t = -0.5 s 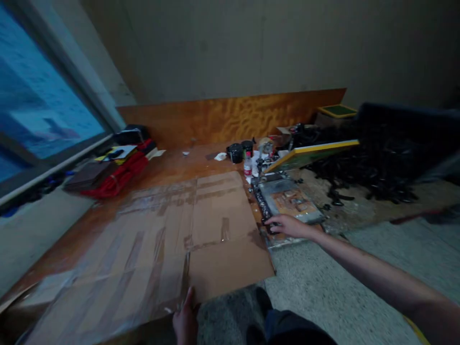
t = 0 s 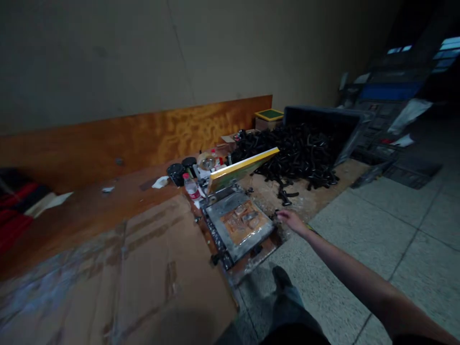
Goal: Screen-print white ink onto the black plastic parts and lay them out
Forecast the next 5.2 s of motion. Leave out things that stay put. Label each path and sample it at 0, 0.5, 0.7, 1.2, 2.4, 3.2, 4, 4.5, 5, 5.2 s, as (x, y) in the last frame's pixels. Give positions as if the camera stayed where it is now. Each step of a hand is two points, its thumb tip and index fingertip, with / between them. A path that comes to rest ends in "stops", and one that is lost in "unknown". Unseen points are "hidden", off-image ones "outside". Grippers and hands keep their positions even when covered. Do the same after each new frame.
black plastic handle: hidden hidden hidden hidden hidden hidden hidden hidden (284, 190) (254, 203)
right hand: (278, 216)/(276, 214) (309, 160)/(315, 159) (305, 158)/(310, 159) (294, 154)/(297, 154) (285, 156)/(288, 153) (280, 172)/(277, 170) (304, 209)/(299, 204) (328, 192)/(322, 192) (283, 186)/(279, 187) (256, 201)/(254, 201)

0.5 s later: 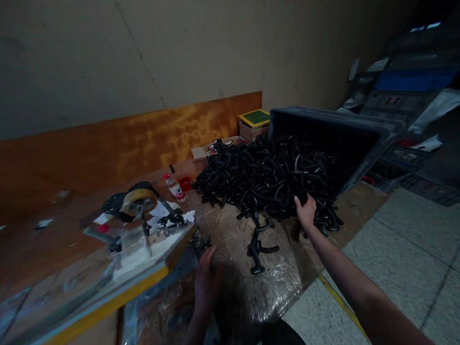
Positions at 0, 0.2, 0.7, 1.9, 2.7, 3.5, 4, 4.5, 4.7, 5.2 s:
black plastic handle: hidden hidden hidden hidden hidden hidden hidden (244, 267) (185, 300) (160, 318)
left hand: (221, 259)/(216, 248) (254, 207)/(246, 196) (251, 189)/(244, 181) (245, 182)/(237, 179) (241, 212)/(238, 209) (283, 292)/(285, 271) (277, 277)/(279, 262) (204, 310)/(209, 299) outside outside
right hand: (296, 198)/(306, 194) (290, 193)/(300, 192) (275, 187)/(281, 183) (264, 186)/(270, 180) (252, 215)/(250, 209) (281, 290)/(275, 274) (323, 253)/(314, 249) (239, 267)/(237, 261) (181, 308)/(185, 296) (152, 328)/(151, 309)

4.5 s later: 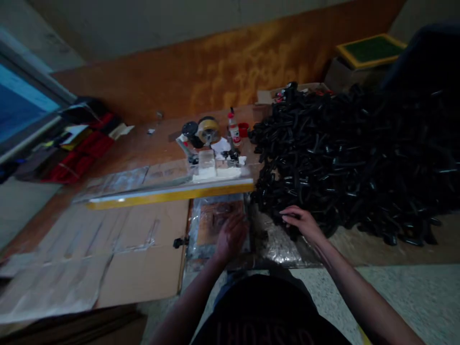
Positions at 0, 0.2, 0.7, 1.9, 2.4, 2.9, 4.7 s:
hinged printing screen frame: (176, 187) (176, 187) (176, 187) (235, 214) (235, 214) (240, 178) (228, 217)
ink squeegee: (206, 161) (206, 161) (206, 161) (200, 229) (195, 221) (184, 169) (184, 169)
black plastic handle: (286, 219) (230, 216) (209, 218) hidden hidden (159, 240) (159, 240)
left hand: (246, 229)/(250, 225) (195, 234)/(200, 230) (159, 212)/(165, 205) (195, 227)/(197, 218) (194, 227)/(196, 219) (146, 190)/(167, 184) (178, 222)/(185, 215)
right hand: (284, 217)/(281, 212) (231, 219)/(234, 213) (211, 219)/(210, 209) (220, 229)/(217, 229) (209, 222)/(205, 217) (241, 190)/(245, 195) unknown

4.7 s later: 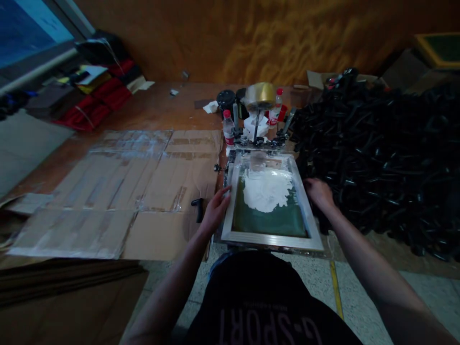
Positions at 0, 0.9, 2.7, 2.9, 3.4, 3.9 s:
hinged printing screen frame: (270, 199) (265, 197) (298, 155) (297, 152) (278, 178) (265, 197)
ink squeegee: (259, 161) (256, 206) (260, 133) (260, 133) (260, 133) (256, 204)
black plastic handle: hidden hidden (266, 194) (252, 198) hidden hidden
left hand: (230, 194)/(231, 188) (235, 202)/(232, 195) unknown

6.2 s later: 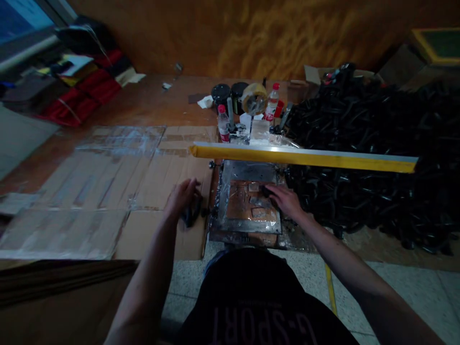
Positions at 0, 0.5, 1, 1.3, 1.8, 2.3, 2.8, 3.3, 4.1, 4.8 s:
hinged printing screen frame: (295, 154) (266, 196) (260, 194) (260, 194) (264, 196) (297, 153) (297, 153) (297, 153) (260, 195) (260, 194)
ink squeegee: (259, 130) (259, 130) (253, 193) (253, 193) (259, 159) (262, 131) (262, 131) (262, 131) (249, 173) (251, 199)
black plastic handle: (270, 193) hidden hidden hidden hidden (254, 195) (168, 222) stops
left hand: (195, 181)/(200, 187) (219, 181)/(227, 181) (230, 198)/(228, 191) (230, 198)/(228, 191) (226, 190)/(226, 184) (233, 174)/(241, 177) (180, 214)/(185, 218) (190, 185)/(196, 192) (231, 204)/(226, 192) (231, 203)/(227, 194)
right hand: (273, 194)/(268, 188) (282, 185)/(278, 183) (258, 195)/(253, 193) (260, 200)/(254, 200) (268, 158)/(267, 146) (260, 197)/(262, 197) (295, 189)/(297, 182) (258, 202)/(250, 195) (255, 182)/(254, 177) (254, 203)/(248, 199)

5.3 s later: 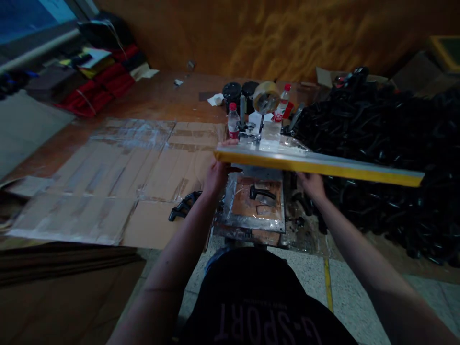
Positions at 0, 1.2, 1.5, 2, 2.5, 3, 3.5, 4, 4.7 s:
hinged printing screen frame: (302, 161) (271, 138) stops
black plastic handle: (202, 199) (202, 199) (202, 199) (199, 198) (198, 196) (196, 196) (195, 196) (194, 194) (183, 133)
black plastic handle: (194, 203) (194, 203) (194, 203) (188, 202) (184, 202) (181, 200) (182, 200) (182, 197) (173, 130)
black plastic handle: (186, 205) (186, 205) (186, 205) (175, 207) (167, 208) (164, 203) (167, 205) (166, 199) (160, 127)
black plastic handle: (178, 213) (178, 213) (178, 213) (168, 213) (161, 215) (156, 208) (160, 209) (159, 203) (154, 127)
black plastic handle: (261, 193) (183, 217) (169, 221) (165, 222) (164, 225) (158, 214) (159, 216) (157, 211) (150, 130)
right hand: (296, 170)/(295, 171) (266, 193)/(260, 191) (249, 196)/(246, 194) (198, 203)/(199, 204) (192, 202)/(201, 200) (191, 203)/(198, 202) (192, 203)/(197, 200) (190, 205)/(193, 201) (201, 212)/(191, 200)

